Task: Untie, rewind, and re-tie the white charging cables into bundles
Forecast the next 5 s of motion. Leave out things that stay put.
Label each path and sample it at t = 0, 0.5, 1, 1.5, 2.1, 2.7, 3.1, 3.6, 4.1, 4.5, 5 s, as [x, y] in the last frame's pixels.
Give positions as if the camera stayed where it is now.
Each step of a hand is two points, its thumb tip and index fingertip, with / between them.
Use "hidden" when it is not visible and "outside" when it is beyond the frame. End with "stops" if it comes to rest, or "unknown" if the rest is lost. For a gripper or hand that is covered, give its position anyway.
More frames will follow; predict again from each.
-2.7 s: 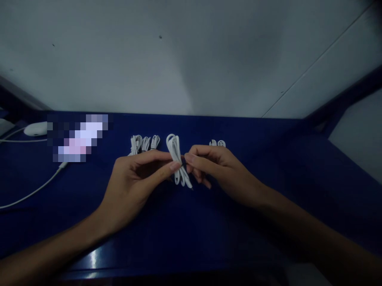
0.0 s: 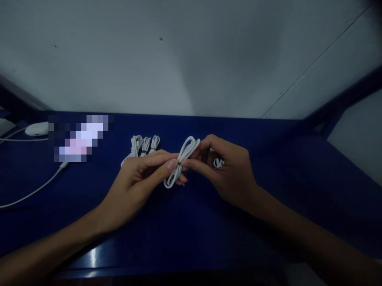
left hand: [180, 161]/[192, 177] [186, 166]/[194, 161] [181, 171]/[193, 158] [180, 172]/[184, 159] [176, 165]/[174, 150] [178, 163]/[177, 146] [176, 159]/[176, 138] [172, 153]/[177, 148] [175, 154]/[184, 146] [171, 151]/[178, 139] [174, 153]/[182, 141]
right hand: [180, 161]/[192, 162] [179, 167]/[190, 159] [184, 157]/[181, 152] [183, 157]/[183, 155] [191, 144]/[188, 148] [185, 153]/[192, 177] [178, 165]/[175, 180] [176, 169]/[180, 176] [177, 171]/[181, 173] [178, 167]/[183, 168] [180, 166]/[178, 169]

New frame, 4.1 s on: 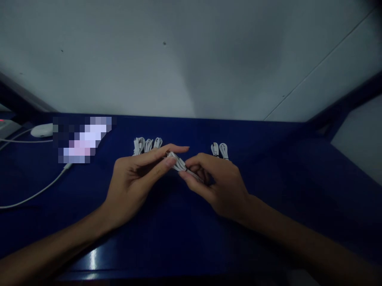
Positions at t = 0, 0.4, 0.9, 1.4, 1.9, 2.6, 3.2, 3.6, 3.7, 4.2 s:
left hand: [178, 157]/[188, 150] [175, 155]/[182, 142] [177, 156]/[186, 145] [178, 157]/[184, 147] [180, 161]/[183, 156] [185, 170]/[174, 170] [188, 168]/[171, 171] [184, 169]/[165, 173] stops
right hand: [180, 174]/[184, 176] [181, 170]/[186, 171] [183, 169]/[180, 171] [180, 173]/[185, 175] [182, 174]/[185, 185] [181, 175]/[187, 189] [179, 176]/[184, 184] [178, 174]/[182, 181] [178, 174]/[183, 182] [178, 176]/[184, 185]

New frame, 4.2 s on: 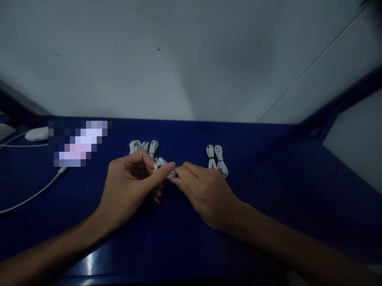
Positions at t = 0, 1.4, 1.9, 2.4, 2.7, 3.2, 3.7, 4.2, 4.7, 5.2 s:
white cable bundle with black tie: [171, 172] [176, 165] [172, 165] [171, 162] [174, 162] [169, 159] [167, 161] [171, 170] [177, 188] [226, 147]
left hand: [178, 171]/[157, 176] [174, 165]/[167, 143] [172, 163]/[162, 155] [170, 162]/[162, 154] [161, 150]/[168, 148] [155, 146]/[163, 149] [167, 154]/[168, 152] [171, 160]/[176, 149] [165, 163]/[177, 151] [164, 160]/[168, 145]
right hand: [171, 179]/[178, 188] [180, 159]/[176, 185] [177, 164]/[170, 184] [173, 167]/[172, 184] [176, 164]/[175, 188] [177, 160]/[171, 182] [181, 157]/[171, 184] [174, 170]/[167, 187] [168, 177]/[162, 188] [215, 136]/[217, 138]

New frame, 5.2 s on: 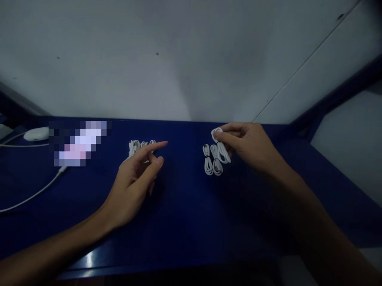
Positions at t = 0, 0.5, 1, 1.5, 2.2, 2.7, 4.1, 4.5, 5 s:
white cable bundle with black tie: [221, 145] [216, 149] [197, 146] [195, 163] [218, 154] [213, 157] [212, 157] [212, 157] [211, 161]
white cable bundle with white tie: [133, 149] [133, 149] [133, 149] [133, 149] [133, 149] [133, 149] [135, 151] [134, 149] [170, 166]
left hand: [164, 157]/[168, 144] [167, 159]/[171, 148] [174, 167]/[178, 153] [183, 180]/[192, 165] [180, 176]/[187, 164] [181, 175]/[188, 163] [145, 149]/[135, 140] [143, 147]/[135, 136] [174, 162]/[183, 154]
right hand: [211, 135]/[213, 137] [211, 140]/[217, 136] [199, 153]/[193, 139] [186, 158]/[186, 158] [216, 147]/[213, 140] [211, 149]/[210, 145] [204, 148]/[211, 147] [204, 147]/[212, 143] [206, 139]/[202, 142]

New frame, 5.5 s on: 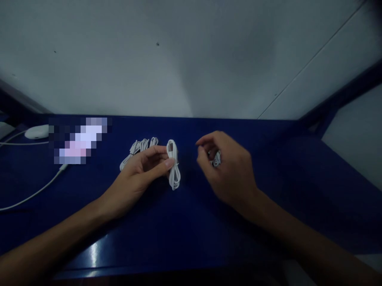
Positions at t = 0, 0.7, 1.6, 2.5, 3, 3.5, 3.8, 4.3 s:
white cable bundle with black tie: [217, 158] [215, 152] hidden [215, 148] stops
white cable bundle with white tie: [174, 164] [178, 172] [176, 165] [178, 168] [177, 171] [175, 164] stops
left hand: [174, 162]/[178, 153] [180, 170]/[179, 165] [179, 167]/[177, 158] [181, 167]/[183, 155] [170, 176]/[188, 162] [179, 168]/[178, 165] [180, 166]/[177, 168] [176, 171]/[178, 163]
right hand: [202, 148]/[199, 147] [210, 152]/[217, 145] [180, 170]/[183, 167] [184, 161]/[185, 169] [182, 159]/[186, 177] [186, 159]/[186, 170] [180, 167]/[181, 166] [182, 164]/[182, 176]

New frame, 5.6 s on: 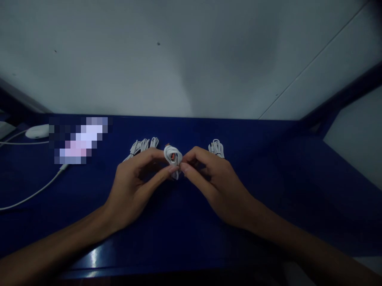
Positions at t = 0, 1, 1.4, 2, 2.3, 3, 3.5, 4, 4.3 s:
left hand: [177, 171]/[179, 163] [176, 173]/[180, 170] [177, 164]/[177, 162] [176, 172]/[181, 165] [177, 174]/[182, 168] [179, 175]/[182, 169] [180, 166]/[178, 171] [180, 167]/[180, 172] [178, 167]/[178, 165]
right hand: [181, 166]/[181, 176] [179, 168]/[188, 179] [192, 155]/[189, 162] [181, 163]/[182, 172] [183, 165]/[186, 174] [182, 167]/[189, 177] [184, 166]/[184, 168] [186, 161]/[183, 170] [186, 162]/[184, 173]

